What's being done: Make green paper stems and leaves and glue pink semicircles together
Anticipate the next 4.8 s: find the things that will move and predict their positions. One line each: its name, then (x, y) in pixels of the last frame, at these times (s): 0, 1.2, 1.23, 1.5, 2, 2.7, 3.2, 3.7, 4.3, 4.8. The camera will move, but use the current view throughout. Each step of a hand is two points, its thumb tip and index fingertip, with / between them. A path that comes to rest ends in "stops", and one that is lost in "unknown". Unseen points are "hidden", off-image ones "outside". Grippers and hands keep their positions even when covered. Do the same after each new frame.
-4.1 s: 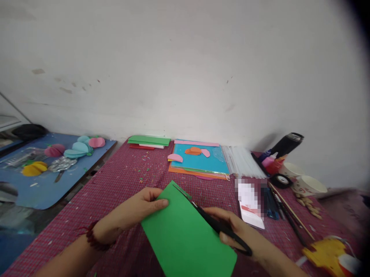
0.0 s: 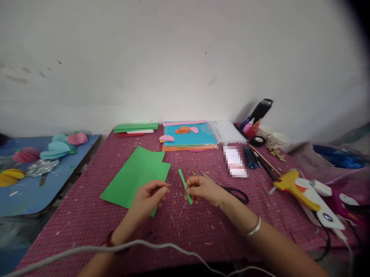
thin green paper strip: (185, 187) (182, 188) (186, 195) (192, 197) (193, 198) (189, 186) (187, 187) (189, 187) (188, 183) (186, 187)
left hand: (167, 187)/(168, 187) (187, 185)/(182, 189) (188, 186)/(183, 190) (190, 188)/(185, 189) (190, 189)/(184, 192) (184, 182)/(180, 185) (182, 179)/(183, 182) (189, 186)/(182, 186) (182, 184)/(183, 185) (185, 190)/(184, 193)
right hand: (186, 190)/(188, 190) (187, 190)/(189, 192) (188, 190)/(189, 193) (187, 190)/(190, 192) (187, 191)/(189, 194) (190, 185)/(192, 187) (193, 182)/(194, 184) (193, 185)/(193, 189) (197, 182)/(197, 186) (190, 189)/(188, 185)

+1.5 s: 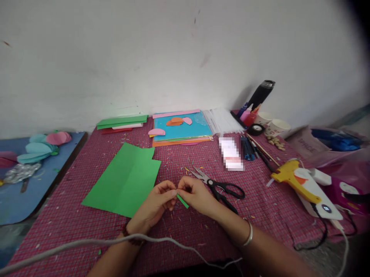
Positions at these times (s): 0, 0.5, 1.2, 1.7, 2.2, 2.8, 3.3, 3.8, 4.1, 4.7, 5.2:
thin green paper strip: (182, 201) (183, 202) (178, 188) (176, 189) (178, 189) (178, 185) (175, 189) (177, 191) (176, 191) (178, 186) (184, 180)
thin green paper strip: hidden hidden hidden hidden hidden hidden hidden hidden hidden (170, 184) (144, 140)
left hand: (179, 191)/(174, 192) (179, 193)/(173, 195) (172, 185)/(169, 187) (170, 181)/(173, 183) (178, 188)/(172, 188) (172, 186)/(173, 186) (175, 192)/(174, 195) (176, 192)/(177, 196) (176, 191)/(176, 196) (166, 183)/(170, 183) (146, 140)/(143, 142)
right hand: (177, 192)/(180, 194) (177, 193)/(179, 197) (180, 187)/(183, 188) (184, 183)/(185, 186) (183, 187)/(183, 191) (188, 183)/(188, 187) (180, 191)/(177, 187) (181, 190)/(179, 193) (181, 189)/(179, 194) (182, 186)/(179, 189) (186, 181)/(185, 181)

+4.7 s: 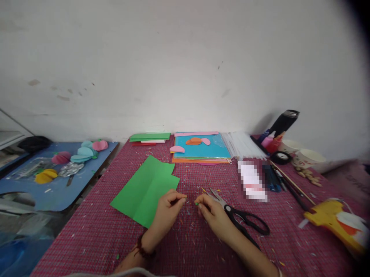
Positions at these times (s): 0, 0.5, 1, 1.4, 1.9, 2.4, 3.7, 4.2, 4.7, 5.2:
thin green paper strip: (196, 205) (202, 199) (205, 192) (198, 201) (198, 203) (178, 196) (189, 209) (191, 200) (194, 206) (190, 212)
thin green paper strip: (188, 201) (168, 155) (163, 154) stops
small thin white stick: hidden hidden hidden hidden hidden hidden (194, 202) (200, 197) (204, 206) (198, 201)
left hand: (185, 198)/(189, 199) (171, 155)/(168, 156) (190, 167)/(192, 171) (194, 199)/(192, 207) (198, 198)/(193, 198) (180, 191)/(176, 188) (193, 203)/(190, 201) (190, 201)/(184, 200) (194, 210)/(194, 203) (196, 206)/(193, 204)
right hand: (200, 205)/(196, 208) (204, 200)/(203, 201) (205, 195)/(209, 200) (201, 203)/(203, 205) (200, 200)/(200, 204) (226, 160)/(229, 156) (195, 204)/(196, 207) (202, 198)/(202, 203) (198, 206)/(201, 210) (202, 202)/(202, 206)

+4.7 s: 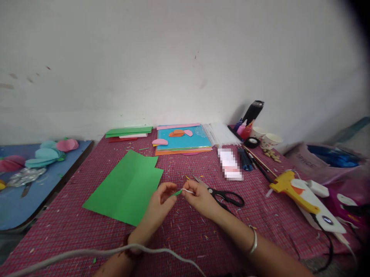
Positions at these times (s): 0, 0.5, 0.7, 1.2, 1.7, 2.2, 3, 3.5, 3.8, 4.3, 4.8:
thin green paper strip: (177, 193) (174, 199) (174, 199) (173, 202) (169, 201) (176, 197) (177, 206) (177, 203) (174, 201) (181, 195) (177, 202)
small thin white stick: (187, 191) (181, 187) (178, 190) (177, 193) (175, 193) (179, 195) hidden hidden hidden (181, 193) hidden
left hand: (177, 197)/(177, 190) (179, 192)/(177, 191) (178, 190)/(177, 191) (178, 192)/(175, 194) (173, 192)/(172, 196) (179, 195)/(175, 200) (181, 197)/(177, 201) (179, 193)/(176, 197) (176, 193)/(174, 197) (179, 196)/(180, 201) (180, 193)/(176, 198)
right hand: (181, 192)/(184, 195) (185, 187)/(185, 191) (180, 191)/(179, 191) (179, 194)/(176, 195) (181, 197)/(174, 198) (182, 195)/(179, 196) (181, 197)/(181, 202) (182, 195)/(178, 195) (182, 197)/(174, 194) (180, 194)/(183, 196) (185, 195)/(180, 200)

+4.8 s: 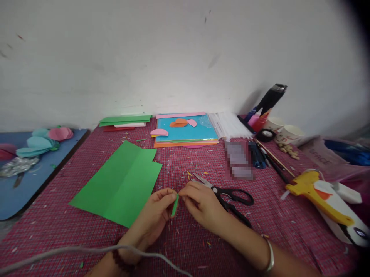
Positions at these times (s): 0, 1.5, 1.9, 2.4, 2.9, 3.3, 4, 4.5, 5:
thin green paper strip: (175, 205) (182, 207) (179, 206) (181, 211) (181, 211) (176, 211) (182, 212) (180, 211) (182, 198)
left hand: (179, 195)/(175, 200) (182, 200)/(179, 203) (179, 198)/(174, 203) (179, 203)/(178, 208) (182, 197)/(179, 208) (179, 201)/(175, 208) (181, 200)/(177, 212) (178, 203)/(178, 208) (178, 199)/(179, 206)
right hand: (185, 197)/(179, 202) (185, 196)/(183, 203) (183, 198)/(178, 202) (185, 203)/(185, 206) (186, 202)/(186, 206) (183, 204)/(182, 210) (189, 201)/(188, 207) (182, 200)/(183, 208) (184, 197)/(185, 199)

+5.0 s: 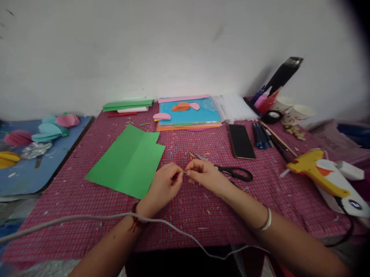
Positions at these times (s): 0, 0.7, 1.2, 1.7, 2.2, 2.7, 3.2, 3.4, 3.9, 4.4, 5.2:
thin green paper strip: (184, 172) (183, 178) (180, 179) (184, 177) (182, 179) (184, 180) (181, 179) (182, 182) (183, 180) (180, 178) (183, 178)
right hand: (187, 172)/(188, 173) (188, 175)/(187, 177) (189, 174)/(184, 178) (188, 175)/(187, 179) (185, 177)/(185, 180) (188, 177)/(188, 180) (186, 177)/(184, 182) (186, 176)/(185, 180) (188, 175)/(187, 181) (183, 177)/(183, 182) (189, 177)/(187, 182)

